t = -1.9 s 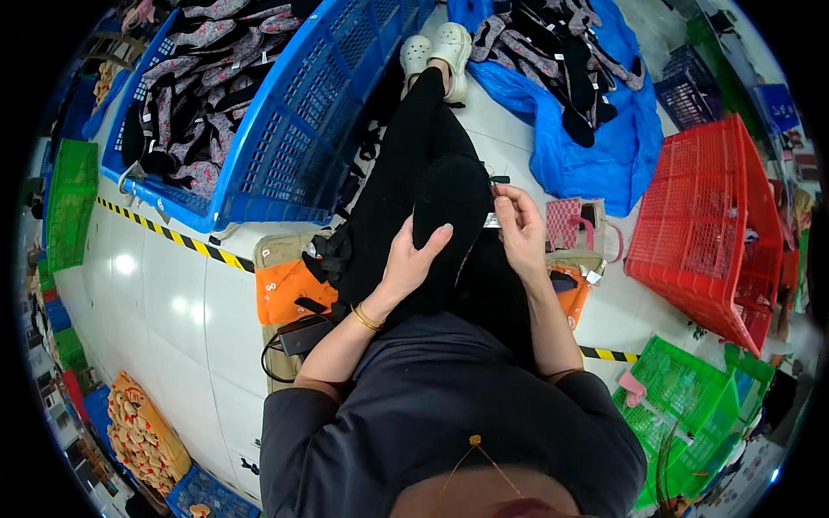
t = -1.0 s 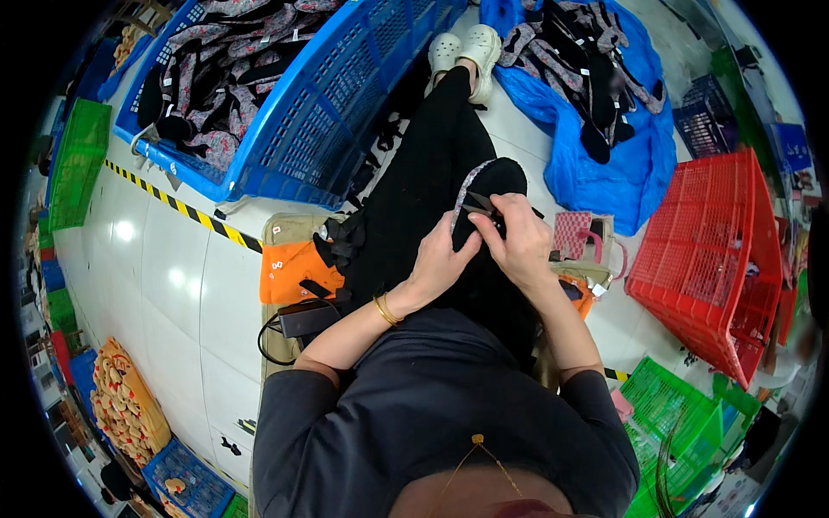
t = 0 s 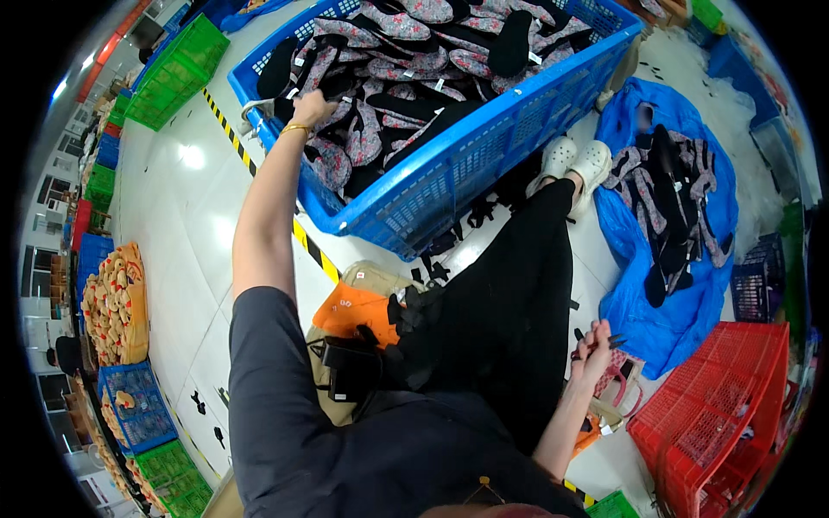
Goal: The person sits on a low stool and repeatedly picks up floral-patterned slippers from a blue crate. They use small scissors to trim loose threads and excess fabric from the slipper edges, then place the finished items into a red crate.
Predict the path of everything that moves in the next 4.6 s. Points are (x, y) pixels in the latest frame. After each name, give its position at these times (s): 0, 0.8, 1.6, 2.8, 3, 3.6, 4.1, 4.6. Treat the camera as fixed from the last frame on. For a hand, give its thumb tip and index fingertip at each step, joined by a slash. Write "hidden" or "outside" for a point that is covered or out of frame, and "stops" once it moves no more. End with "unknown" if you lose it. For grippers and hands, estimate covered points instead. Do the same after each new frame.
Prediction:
small black thread scissors: (611, 342) (596, 328) (552, 331) (515, 346) (512, 347) (506, 341) (554, 345) (534, 331)
floral slipper with black sole: (326, 78) (608, 222) (547, 295) stops
left hand: (337, 106)/(321, 102) (519, 270)/(526, 250) (507, 334)/(508, 318) (477, 359)/(499, 355) (477, 359)/(499, 356) (476, 365)/(499, 364) (521, 324)/(512, 316) (519, 314)/(512, 316)
right hand: (603, 326)/(603, 320) (590, 315)/(588, 304) (530, 331)/(548, 314) (519, 359)/(527, 344) (521, 359)/(523, 341) (519, 359)/(520, 344) (547, 357)/(563, 343) (535, 343)/(545, 329)

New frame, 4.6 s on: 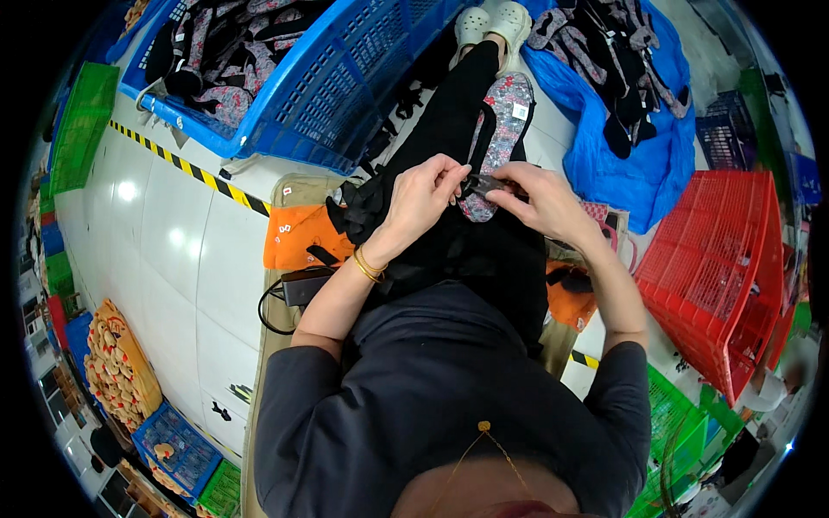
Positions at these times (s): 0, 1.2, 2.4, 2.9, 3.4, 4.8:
small black thread scissors: (490, 185) (549, 179) (534, 169) (533, 168) (567, 152) (521, 180)
floral slipper with black sole: (497, 146) (482, 155) (461, 188) (462, 193) (492, 194) (467, 174)
left hand: (465, 171)/(459, 178) (470, 201)/(475, 177) (492, 204)/(486, 162) (492, 207)/(488, 166) (509, 218)/(487, 164) (502, 190)/(483, 181)
right hand: (495, 197)/(502, 180) (533, 182)/(524, 172) (526, 181)/(532, 167) (523, 179)/(532, 163) (533, 155)/(546, 150) (512, 189)/(533, 172)

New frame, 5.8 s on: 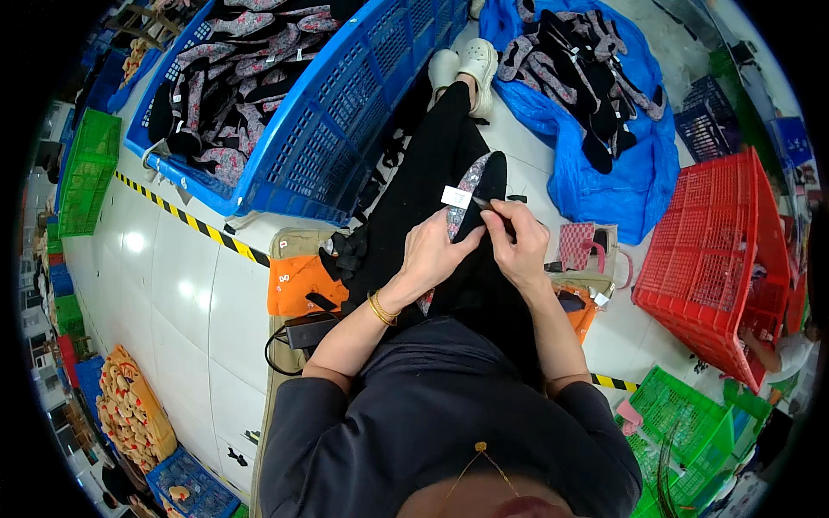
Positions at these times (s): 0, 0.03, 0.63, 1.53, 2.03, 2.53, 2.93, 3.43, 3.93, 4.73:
small black thread scissors: (487, 206) (488, 203) (591, 167) (531, 211) (549, 205) (571, 198) (532, 185) (576, 180) (579, 165) hidden
floral slipper with black sole: (466, 220) (467, 219) (574, 120) (649, 158) stops
floral slipper with black sole: hidden hidden hidden (276, 6) (498, 185) (535, 175) (492, 180) (501, 209) (509, 218) (500, 174)
left hand: (480, 232)/(459, 222) (480, 232)/(458, 223) (352, 135)/(351, 111) (244, 40)/(254, 39) (412, 176)/(424, 154) (452, 161)/(460, 152) (453, 231)/(457, 204) (460, 256)/(472, 229) (476, 274)/(497, 268) (460, 233)/(468, 195)
right hand: (488, 216)/(499, 203) (492, 212)/(502, 203) (605, 143)/(591, 144) (508, 196)/(502, 194) (548, 185)/(508, 180) (542, 188)/(538, 178) (509, 179)/(499, 171) (551, 168)/(537, 159) (548, 148)/(544, 147) (521, 141)/(508, 137)

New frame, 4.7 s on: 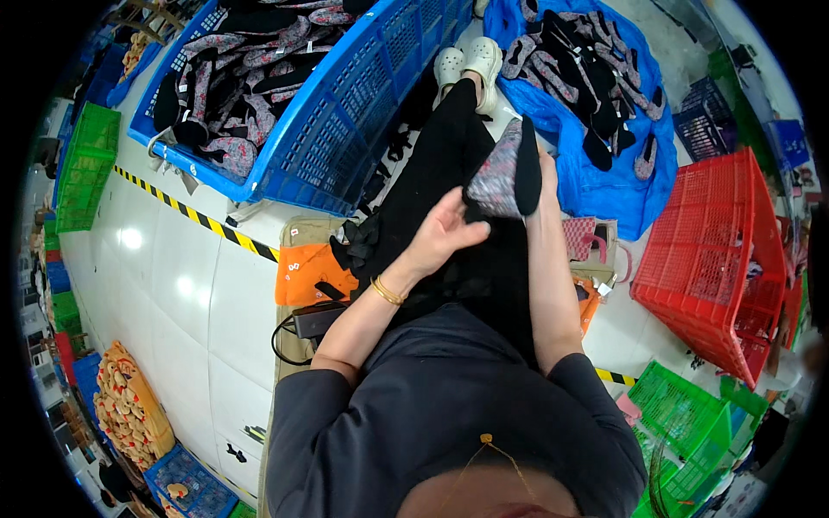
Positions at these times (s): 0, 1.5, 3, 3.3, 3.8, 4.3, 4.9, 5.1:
small black thread scissors: hidden (530, 203) (477, 217) (491, 214) (498, 235) (494, 257) (470, 237) (467, 233)
floral slipper with black sole: (506, 168) (478, 165) (477, 169) stops
left hand: (475, 220)/(482, 185) (478, 230)/(483, 198) (457, 231)/(459, 223) (458, 231)/(456, 224) (462, 253)/(459, 243) (466, 241)/(476, 242) (461, 245)/(473, 253) (461, 245)/(472, 253)
right hand: (527, 137)/(514, 133) (504, 207)/(500, 216) (477, 225)/(484, 213) (486, 224)/(494, 204) (467, 240)/(484, 231) (471, 253)/(476, 251) (485, 250)/(481, 229) (480, 247)/(474, 226)

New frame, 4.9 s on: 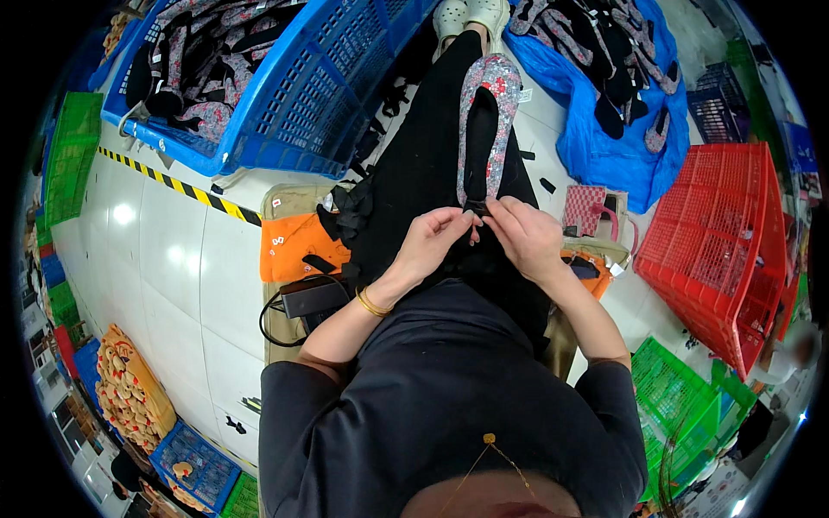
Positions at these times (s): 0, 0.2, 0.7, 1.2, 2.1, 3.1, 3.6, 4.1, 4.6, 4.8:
small black thread scissors: (479, 207) (475, 202) (474, 206) (469, 202) (560, 145) (548, 197) (593, 152) (554, 196) hidden hidden
floral slipper with black sole: (487, 132) (487, 132) (488, 132) (486, 132) (518, 127) (459, 40) (517, 163) (509, 183) hidden hidden
left hand: (468, 216)/(481, 225) (468, 216)/(479, 225) (467, 218)/(477, 223) (467, 229)/(474, 236) (485, 183)/(492, 162) (498, 118)/(489, 81) (491, 236)/(500, 183) (482, 263)/(498, 212) (278, 76)/(296, 53) outside
right hand: (495, 222)/(493, 199) (489, 219)/(484, 195) (487, 220)/(483, 198) (482, 217)/(479, 196) (547, 144)/(531, 145) (529, 180)/(520, 191) (559, 134)/(561, 132) (524, 190)/(529, 166) (707, 200)/(717, 187) (716, 241)/(731, 232)

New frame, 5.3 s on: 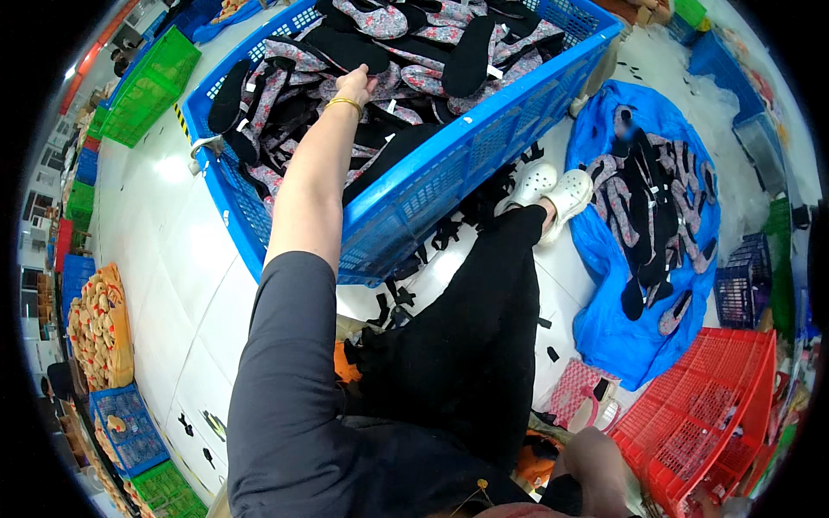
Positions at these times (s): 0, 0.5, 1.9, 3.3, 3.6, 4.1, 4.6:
floral slipper with black sole: (347, 49) (467, 111) (503, 367) (517, 335) (511, 351) (504, 362) (502, 360)
left hand: (374, 64)/(376, 68) (418, 181)/(431, 174) (474, 397)/(509, 369) (451, 387)/(456, 381) (455, 394)/(465, 387) (460, 404)/(465, 406) (463, 405)/(466, 405)
right hand: (658, 461)/(678, 452) (645, 385)/(653, 359) (527, 365)/(528, 345) (478, 401)/(496, 387) (502, 412)/(496, 396) (484, 411)/(478, 425) (473, 399)/(473, 417)

